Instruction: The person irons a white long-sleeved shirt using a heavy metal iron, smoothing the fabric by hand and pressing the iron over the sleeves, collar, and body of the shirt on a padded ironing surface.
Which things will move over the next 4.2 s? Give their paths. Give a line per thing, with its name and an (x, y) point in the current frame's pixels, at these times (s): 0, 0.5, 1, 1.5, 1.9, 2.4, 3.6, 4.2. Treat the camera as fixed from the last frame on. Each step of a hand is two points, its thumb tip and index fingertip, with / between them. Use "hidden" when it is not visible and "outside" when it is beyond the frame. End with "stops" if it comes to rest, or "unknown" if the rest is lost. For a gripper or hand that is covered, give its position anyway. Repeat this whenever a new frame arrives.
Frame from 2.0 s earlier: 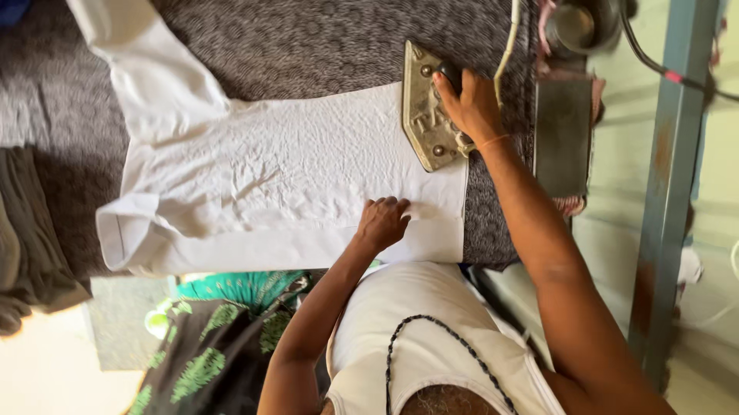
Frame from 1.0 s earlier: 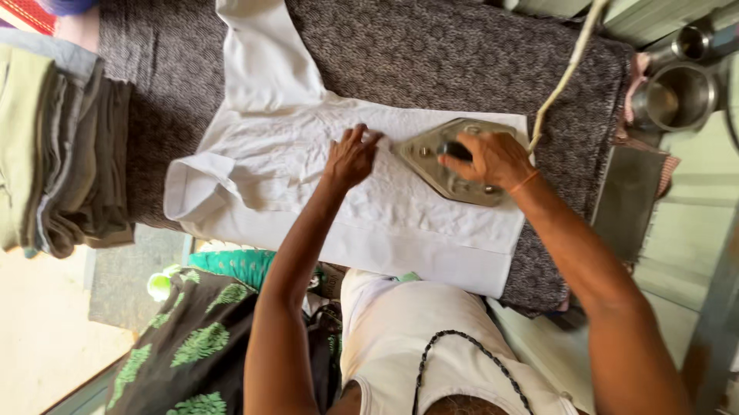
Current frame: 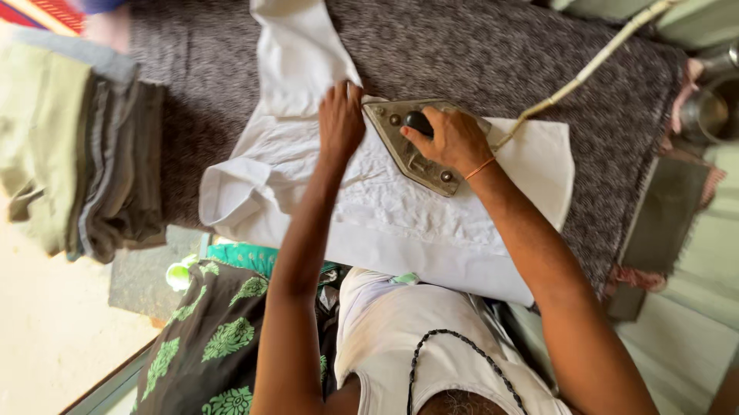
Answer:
heavy metal iron with black handle: (425, 142) (424, 136) (432, 158) (432, 158) (392, 129) (468, 168) (532, 176) (519, 205)
left hand: (354, 108)/(359, 93) (418, 225)/(419, 221) (414, 248)/(417, 242) (402, 202)/(396, 175) (379, 123)/(373, 119) (471, 160)/(467, 162) (480, 271)/(490, 259) (437, 258)/(439, 258)
right hand: (402, 131)/(425, 122) (391, 132)/(414, 103) (547, 220)/(570, 190) (512, 218)/(539, 191) (497, 166)/(514, 137) (530, 169)/(547, 147) (545, 148)/(547, 157) (549, 190)/(533, 201)

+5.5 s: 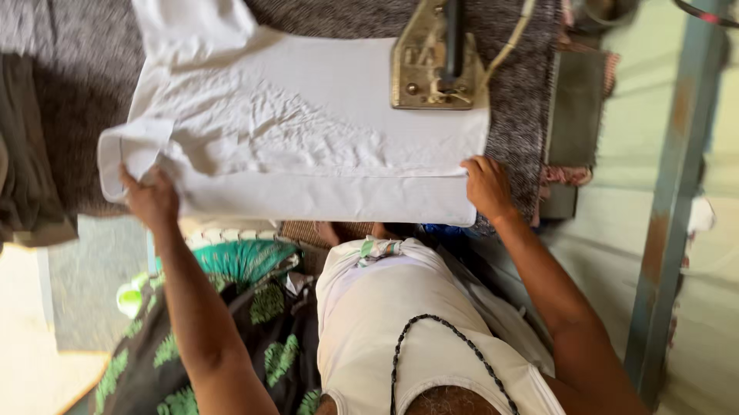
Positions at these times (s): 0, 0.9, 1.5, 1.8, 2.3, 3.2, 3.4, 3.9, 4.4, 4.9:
heavy metal iron with black handle: (439, 60) (439, 60) (439, 60) (446, 65) (452, 128) (332, 154) (311, 154) (282, 136) (239, 132) (200, 112)
white long-sleeved shirt: (300, 124) (308, 128) (315, 132) (293, 130) (293, 130) (293, 130) (245, 154) (233, 140) (212, 138) (212, 138)
left hand: (156, 170)/(127, 168) (219, 202)/(197, 177) (389, 179)/(393, 178) (395, 183)/(399, 179) (396, 179)/(399, 175) (233, 188)/(236, 185) (211, 174)/(214, 171) (163, 132)/(159, 142) (156, 136)/(151, 133) (69, 81)/(57, 39)
right hand: (471, 174)/(465, 164) (451, 208)/(453, 200) (482, 175)/(483, 173) (463, 30)/(454, 51) (465, 104)/(463, 117) (305, 158)/(322, 144) (274, 158)/(295, 144) (240, 125)/(271, 129) (179, 120)/(210, 116) (131, 93)/(169, 95)

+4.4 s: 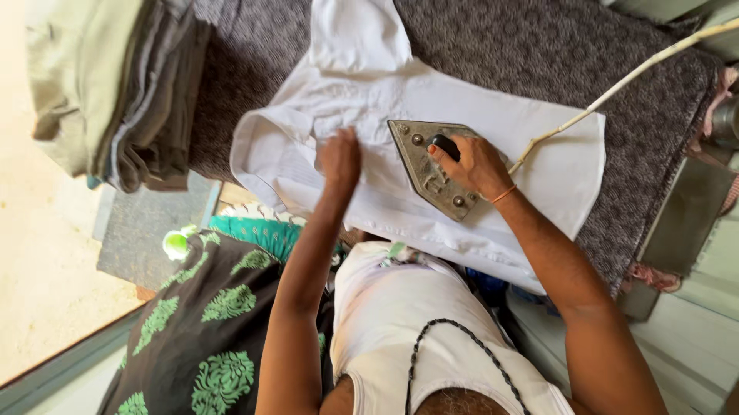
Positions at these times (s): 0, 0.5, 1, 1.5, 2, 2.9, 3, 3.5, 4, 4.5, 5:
heavy metal iron with black handle: (441, 164) (416, 135) (404, 122) (384, 119) (369, 123) (347, 114) (345, 108) (331, 111) (316, 119) (299, 107) (285, 96)
white long-sleeved shirt: (406, 159) (406, 159) (399, 150) (386, 163) (384, 159) (389, 156) (389, 155) (394, 155) (407, 155) (400, 153) (400, 153)
left hand: (357, 139)/(353, 135) (306, 69)/(314, 32) (297, 52)/(298, 42) (283, 110)/(262, 104) (262, 126)/(220, 88) (263, 135)/(218, 91) (262, 136)/(215, 94) (261, 138)/(214, 95) (272, 154)/(273, 146) (268, 190)/(265, 179) (320, 223)/(317, 222)
right hand: (430, 149)/(445, 150) (403, 115)/(419, 121) (388, 102)/(407, 107) (363, 91)/(381, 101) (340, 108)/(356, 109) (313, 97)/(330, 97) (307, 83)/(324, 90) (283, 89)/(309, 94) (266, 106)/(292, 102) (312, 114)/(317, 80) (535, 138)/(569, 118)

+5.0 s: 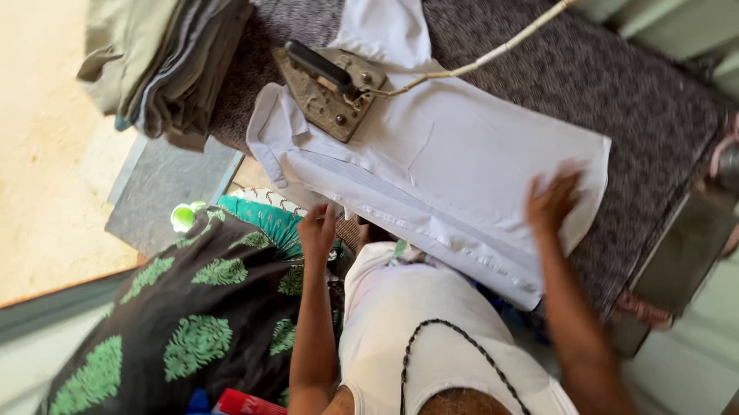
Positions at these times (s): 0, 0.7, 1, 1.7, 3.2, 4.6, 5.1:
heavy metal iron with black handle: (328, 90) (328, 90) (323, 99) (345, 111) (365, 151) (317, 115) (357, 104)
white long-sleeved shirt: (421, 164) (407, 163) (403, 167) (397, 165) (383, 154) (393, 139) (436, 149)
left hand: (331, 208)/(327, 207) (319, 157)/(326, 170) (317, 155)/(325, 163) (326, 156)/(331, 167) (290, 134)/(272, 110) (268, 134)/(245, 120) (334, 255)/(323, 246)
right hand: (549, 168)/(584, 156) (465, 176)/(479, 157) (300, 79)/(308, 54) (310, 87)/(329, 95) (336, 146)/(354, 139) (286, 102)/(311, 99) (553, 225)/(586, 212)

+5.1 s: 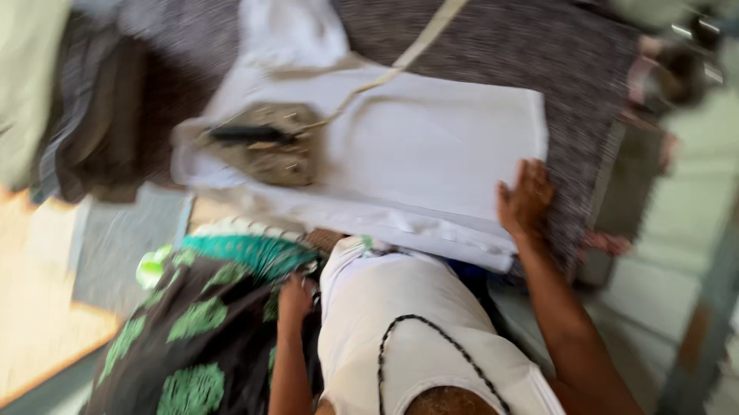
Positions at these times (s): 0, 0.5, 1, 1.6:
heavy metal iron with black handle: (266, 143) (266, 143) (266, 143) (254, 161)
left hand: (309, 279)/(296, 273) (336, 267)/(330, 263) (314, 256)/(308, 253) (242, 160)/(237, 162)
right hand: (499, 182)/(524, 158) (644, 152)/(697, 130) outside (459, 184)/(478, 157)

